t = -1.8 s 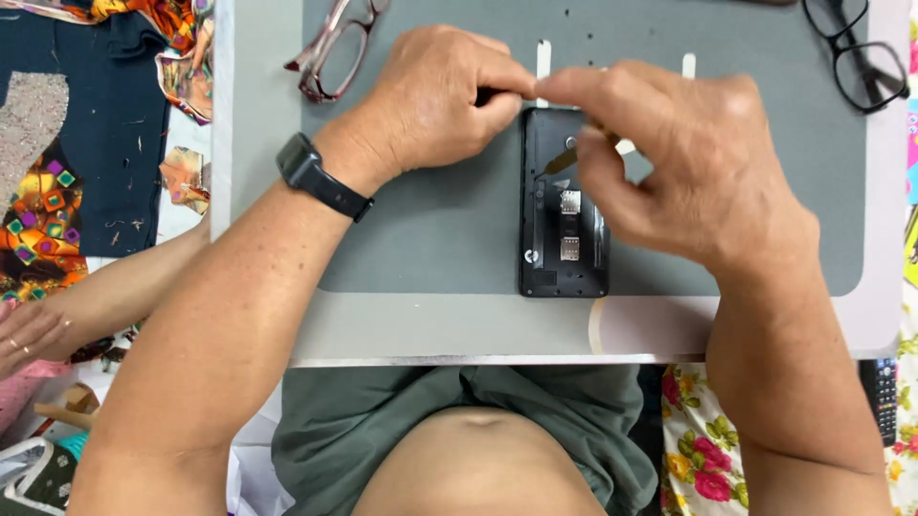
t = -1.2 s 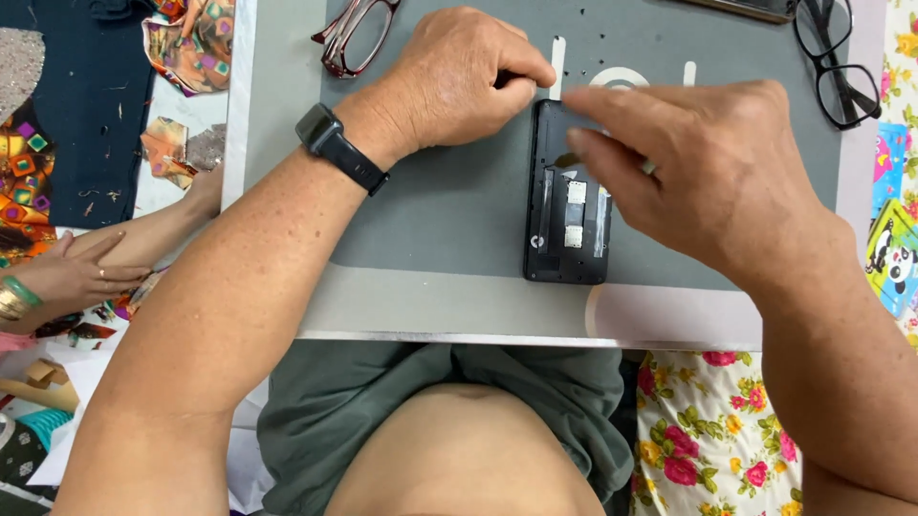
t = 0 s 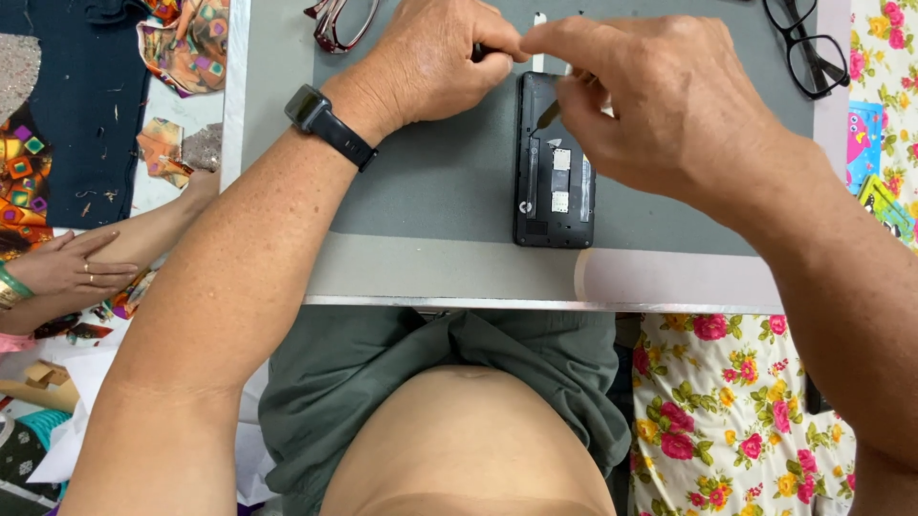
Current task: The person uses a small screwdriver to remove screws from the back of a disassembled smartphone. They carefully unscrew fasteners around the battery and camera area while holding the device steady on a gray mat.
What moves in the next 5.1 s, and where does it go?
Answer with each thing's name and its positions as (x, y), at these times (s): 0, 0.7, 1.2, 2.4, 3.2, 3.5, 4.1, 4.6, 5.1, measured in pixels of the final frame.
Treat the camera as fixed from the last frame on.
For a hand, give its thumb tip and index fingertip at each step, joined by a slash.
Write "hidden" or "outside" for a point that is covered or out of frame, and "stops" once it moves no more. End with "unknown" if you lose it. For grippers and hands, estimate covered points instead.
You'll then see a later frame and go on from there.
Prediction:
gold precision screwdriver: (556, 107) (558, 113) (555, 119) (590, 96) (583, 90) (584, 94) (563, 108) (571, 96) (567, 99)
left hand: (497, 54)/(511, 72) (497, 58)/(528, 76) (498, 56)/(527, 73) (496, 59)/(521, 72) (492, 52)/(529, 68) (499, 57)/(528, 68) (515, 61)/(467, 77) (497, 62)/(502, 81) (491, 62)/(471, 78)
right hand: (586, 75)/(529, 47) (581, 86)/(524, 70) (578, 90)/(531, 69) (583, 104)/(593, 97) (582, 83)/(520, 47) (564, 86)/(531, 56) (589, 111)/(498, 71) (566, 91)/(492, 40) (572, 82)/(490, 39)

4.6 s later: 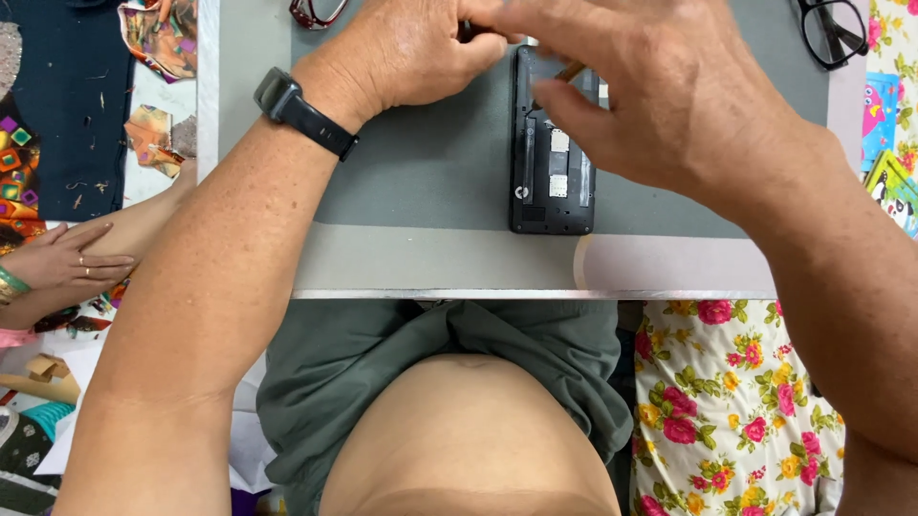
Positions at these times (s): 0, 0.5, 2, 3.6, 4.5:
gold precision screwdriver: (568, 72) (565, 74) (592, 56) outside outside
left hand: (490, 36)/(496, 57) (484, 37)/(462, 54) (490, 35)/(501, 47) (508, 35)/(491, 64) (506, 36)/(509, 44)
right hand: (564, 66)/(480, 10) (569, 56)/(479, 9) (597, 53)/(543, 28) outside outside

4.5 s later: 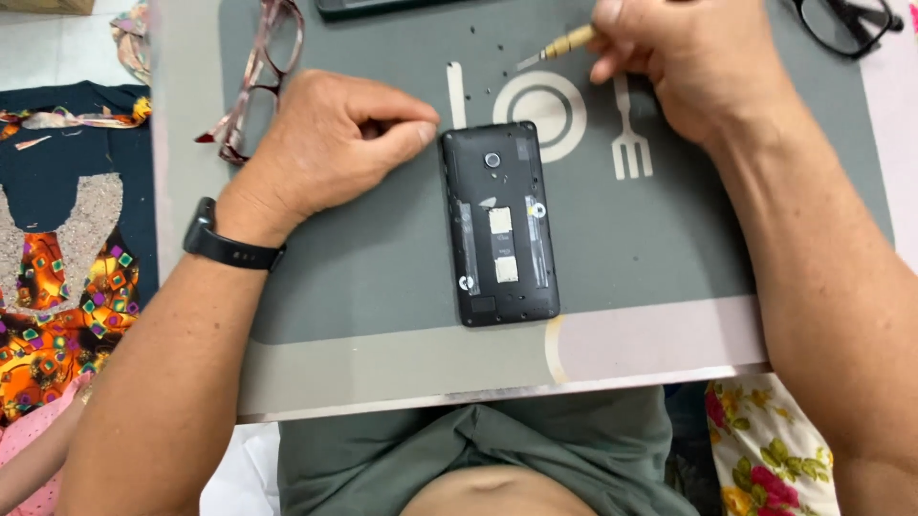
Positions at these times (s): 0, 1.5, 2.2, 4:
gold precision screwdriver: (581, 37) (557, 57) (580, 42) (663, 267)
left hand: (423, 125)/(431, 131) (413, 120)/(428, 132) (414, 124)/(424, 138) (393, 115)/(362, 128)
right hand: (598, 21)/(613, 28) (626, 62)/(617, 59) (589, 26)/(611, 31) (670, 246)/(691, 211)

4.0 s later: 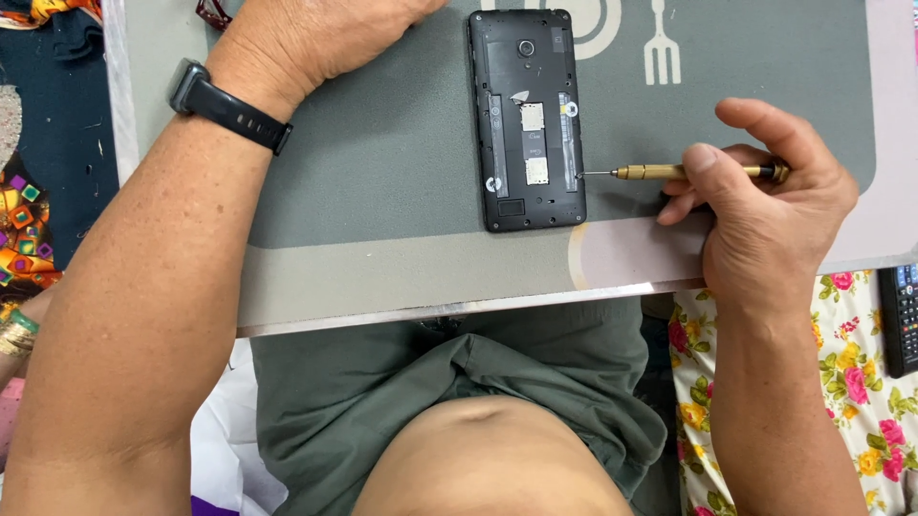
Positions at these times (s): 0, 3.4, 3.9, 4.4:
gold precision screwdriver: (680, 172) (666, 128) (657, 109) (655, 145)
left hand: (381, 12)/(346, 22) (399, 25)/(366, 39) unknown
right hand: (691, 149)/(716, 112) (634, 116)/(602, 78) (638, 110)/(591, 29) (688, 137)/(603, 87)

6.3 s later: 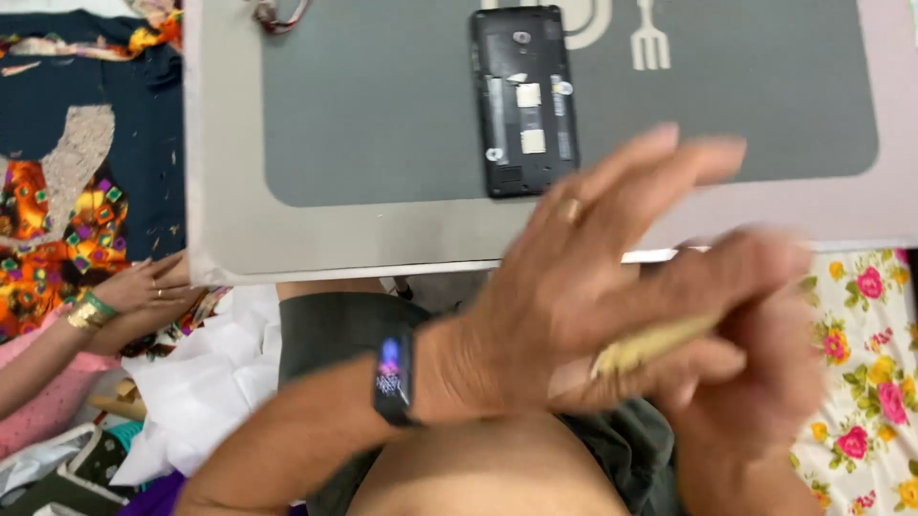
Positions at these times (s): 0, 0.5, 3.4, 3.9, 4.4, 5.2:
gold precision screwdriver: (653, 345) (708, 166) (721, 155) (676, 137) (675, 138) (673, 154)
tiny black screw: (609, 227) (609, 227) hidden (575, 158) stops
left hand: (722, 350)/(761, 245) (513, 2)/(456, 45) (483, 74)/(432, 62) (488, 69)/(436, 62) (485, 69)/(434, 62) (482, 66)/(467, 48)
right hand: (752, 286)/(702, 324) (755, 133)/(760, 124) (756, 121)/(770, 104) (704, 98)/(714, 88) (702, 103)/(709, 92) (695, 138)/(712, 114)

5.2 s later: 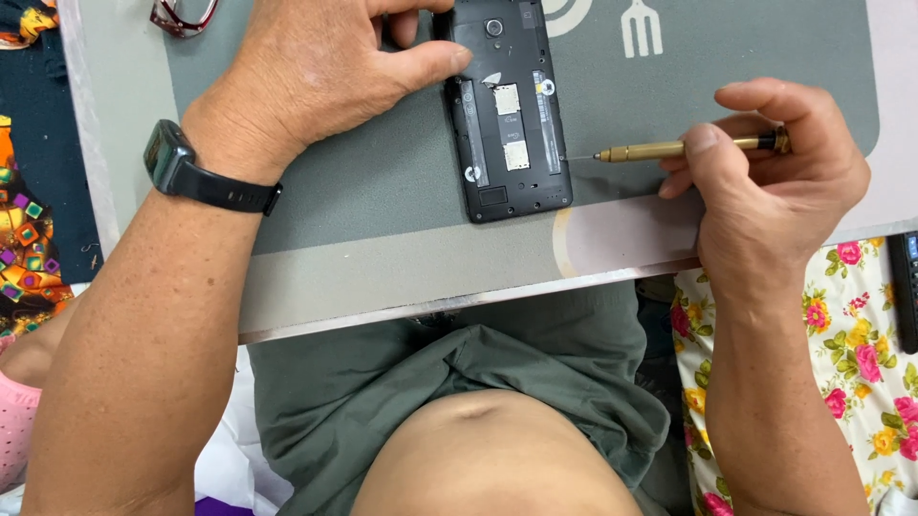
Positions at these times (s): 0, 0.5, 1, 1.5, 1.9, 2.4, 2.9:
right hand: (701, 130)/(722, 103) (698, 118)/(715, 102) (707, 141)/(739, 96) (689, 153)/(747, 98) (677, 156)/(731, 103) (672, 155)/(722, 103) (674, 149)/(717, 104)

